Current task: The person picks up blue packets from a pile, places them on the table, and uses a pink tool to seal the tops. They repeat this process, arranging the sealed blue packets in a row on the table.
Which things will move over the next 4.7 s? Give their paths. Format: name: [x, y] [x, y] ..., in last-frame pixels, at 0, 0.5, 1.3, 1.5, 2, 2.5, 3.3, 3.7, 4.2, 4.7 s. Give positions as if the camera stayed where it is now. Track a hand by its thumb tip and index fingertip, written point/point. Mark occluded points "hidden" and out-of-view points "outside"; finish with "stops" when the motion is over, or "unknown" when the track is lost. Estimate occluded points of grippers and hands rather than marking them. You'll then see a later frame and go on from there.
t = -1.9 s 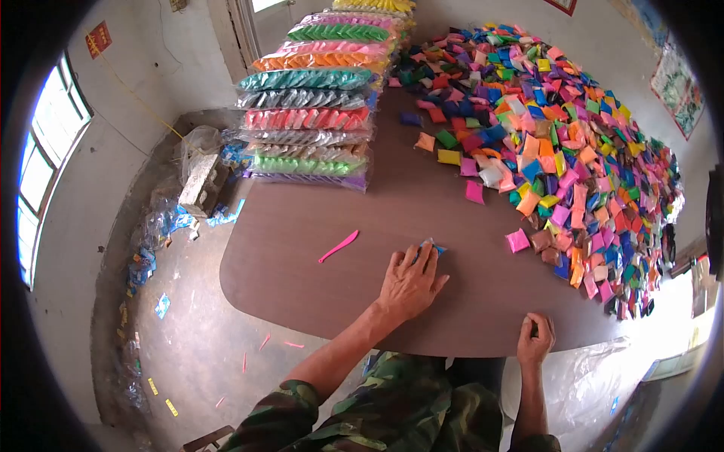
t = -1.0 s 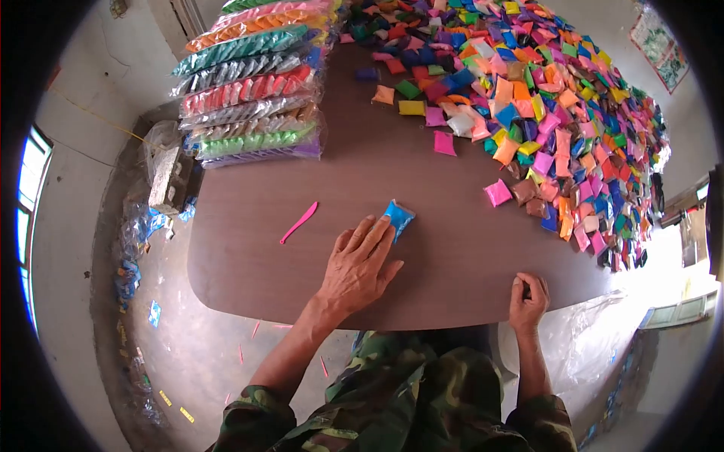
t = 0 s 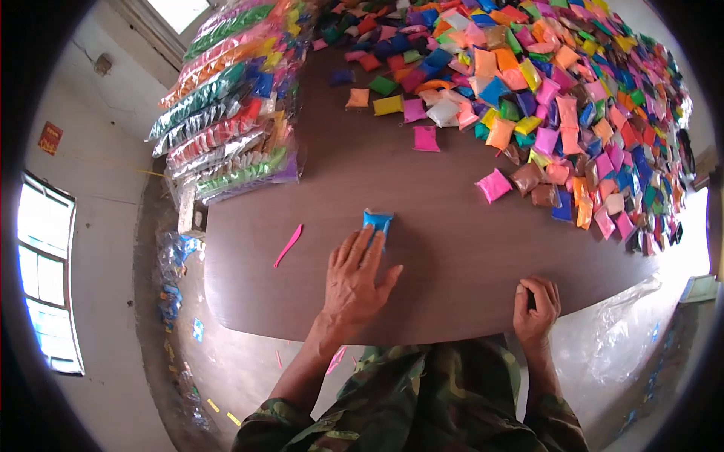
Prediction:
blue clay packet: [493, 92] [493, 92] [493, 92] [493, 92] [494, 88] [504, 240] [461, 294] [455, 293] [466, 290] [468, 289]
left hand: [395, 266]/[378, 232] [413, 253]/[393, 222] [404, 239]/[380, 211] [428, 213]/[414, 186] [490, 97]/[476, 86] [498, 257]/[488, 236] [460, 308]/[453, 285] [453, 306]/[444, 282] [461, 301]/[460, 289] [442, 270]/[450, 279]
right hand: [525, 287]/[526, 282] [526, 288]/[529, 285] [529, 288]/[532, 283] [527, 288]/[530, 284] [526, 291]/[531, 284] [537, 278]/[545, 263] [458, 289]/[462, 283] [499, 266]/[481, 277] [471, 291]/[470, 289] [472, 288]/[472, 278]

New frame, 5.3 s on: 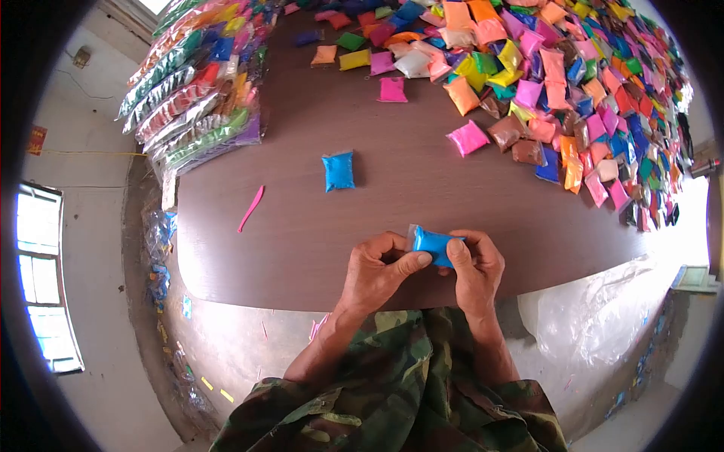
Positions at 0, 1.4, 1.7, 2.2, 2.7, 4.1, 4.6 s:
blue clay packet: [338, 171] [338, 171] [338, 171] [338, 171] [338, 171] [343, 197] [339, 207]
blue clay packet: [434, 245] [413, 254] [411, 251] [405, 262] [390, 220] [380, 210] [377, 199]
left hand: [425, 258]/[413, 257] [420, 306]/[419, 264] [413, 296]/[408, 254] [397, 290]/[400, 256] [389, 263]/[400, 234] [350, 240]/[340, 202] [301, 229]/[289, 206]
right hand: [448, 244]/[449, 234] [453, 266]/[450, 258] [452, 269]/[451, 259] [451, 267]/[450, 259] [450, 268]/[448, 260] [393, 260]/[385, 231] [375, 229]/[368, 200]

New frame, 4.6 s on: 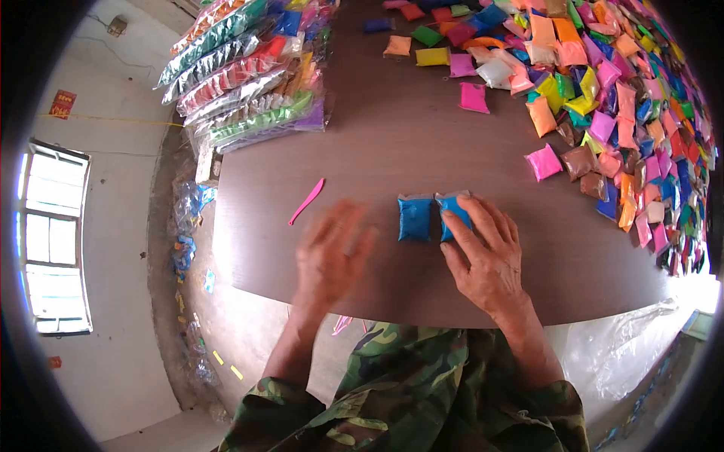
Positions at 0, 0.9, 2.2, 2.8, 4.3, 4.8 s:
blue clay packet: [415, 218] [409, 216] [409, 220] [409, 224] [403, 237] [400, 238]
pink plastic knife tool: [308, 201] [364, 211] [409, 201] [410, 209] [380, 248] [359, 241]
left hand: [367, 234]/[358, 208] [354, 219]/[357, 211] [394, 208]/[397, 203] [396, 213]/[395, 211] [368, 256]/[369, 255] [351, 253]/[351, 250]
right hand: [448, 245]/[449, 216] [401, 257]/[401, 230] [405, 256]/[403, 233] [404, 255]/[402, 234] [400, 269]/[400, 245] [399, 269]/[401, 244]

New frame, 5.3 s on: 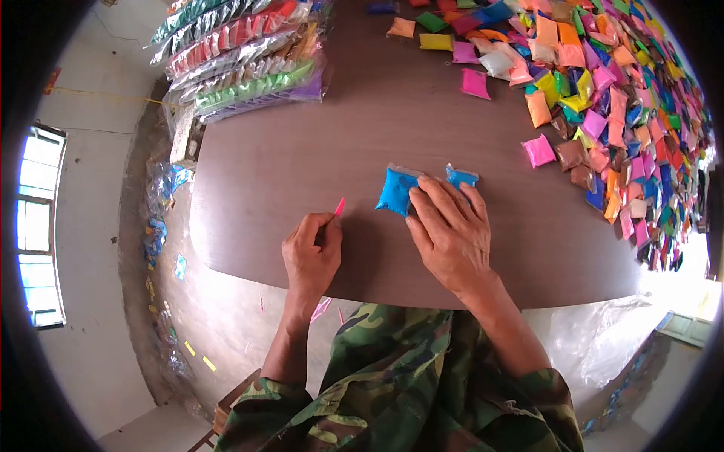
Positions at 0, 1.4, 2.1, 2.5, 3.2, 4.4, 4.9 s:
blue clay packet: [462, 181] [458, 203] [451, 205] [455, 206] [477, 218] [478, 228] [478, 234]
pink plastic knife tool: [338, 210] [422, 216] [457, 205] [446, 199] [477, 203] [486, 207] [500, 202]
left hand: [332, 219]/[330, 218] [419, 228]/[416, 226] [447, 212]/[442, 211] [441, 209]/[435, 211] [467, 208]/[464, 210] [476, 215]/[473, 213] [487, 203]/[486, 200]
right hand: [412, 220]/[415, 191] [467, 229]/[473, 206] [467, 234]/[472, 213] [472, 235]/[477, 219] [493, 249]/[492, 231] [495, 252]/[493, 242] [498, 253]/[494, 246]

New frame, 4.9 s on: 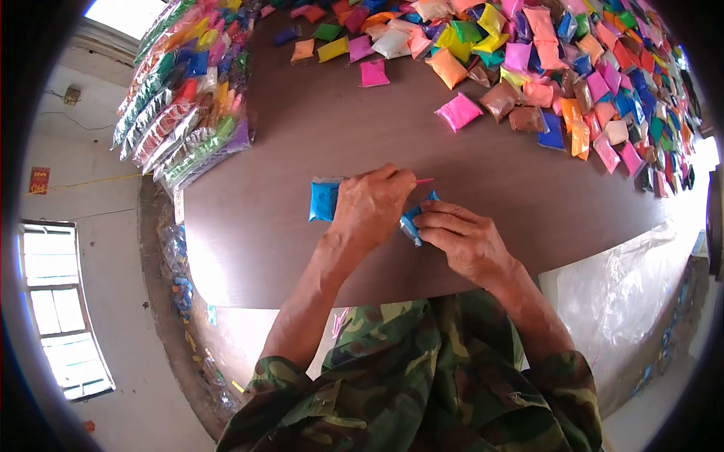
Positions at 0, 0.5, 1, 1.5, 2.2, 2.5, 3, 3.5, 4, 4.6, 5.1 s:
blue clay packet: [417, 219] [411, 213] [419, 217] [419, 214] [417, 214] [420, 211] [389, 197] [358, 178] stops
pink plastic knife tool: [420, 182] [384, 207] [408, 206] [412, 197] [392, 219] [342, 220] [269, 234] [274, 233] [273, 223] [274, 225] [277, 242]
left hand: [406, 187]/[404, 185] [375, 217]/[371, 218] [394, 218]/[395, 212] [401, 208]/[401, 204] [381, 234]/[382, 230] [332, 234]/[332, 227] [265, 242]/[263, 240] [267, 242]/[264, 239] [269, 232]/[266, 230] [272, 232]/[269, 235] [332, 221]/[321, 201]
right hand: [434, 234]/[423, 229] [423, 222]/[416, 208] [424, 211]/[428, 200] [426, 209]/[427, 203] [428, 204]/[427, 195] [424, 197]/[424, 188] [383, 236]/[375, 189] [349, 224]/[344, 172] [354, 229]/[349, 176] [358, 222]/[350, 176] [359, 218]/[349, 171]

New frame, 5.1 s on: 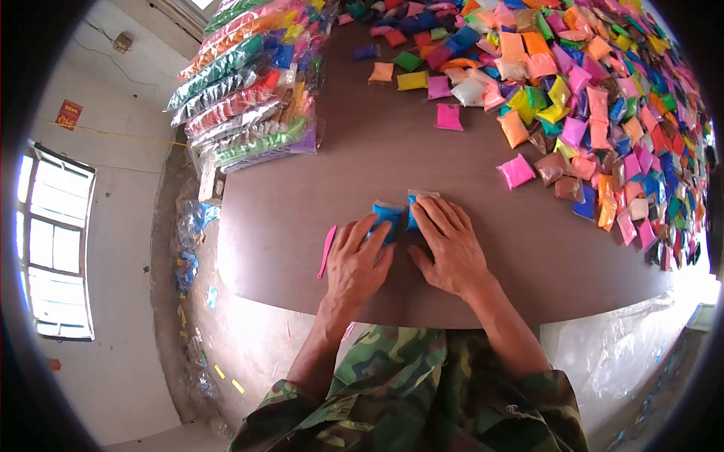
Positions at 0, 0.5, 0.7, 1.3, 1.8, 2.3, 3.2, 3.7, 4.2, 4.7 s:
blue clay packet: hidden hidden hidden hidden hidden [504, 38] [444, 263] [448, 286] [456, 287] [470, 286]
left hand: [389, 245]/[386, 225] [394, 229]/[395, 214] [396, 229]/[397, 211] [389, 224]/[384, 207] [367, 215]/[370, 209] [363, 210]/[369, 208] [444, 269]/[436, 252] [452, 285]/[451, 277] [456, 286]/[453, 281] [467, 294]/[465, 284]
right hand: [414, 248]/[417, 204] [415, 249]/[415, 205] [416, 249]/[416, 205] [418, 246]/[421, 206] [499, 82]/[495, 74] [504, 73]/[505, 69] [459, 274]/[457, 259] [460, 284]/[462, 266] [466, 291]/[467, 278] [480, 289]/[475, 286]

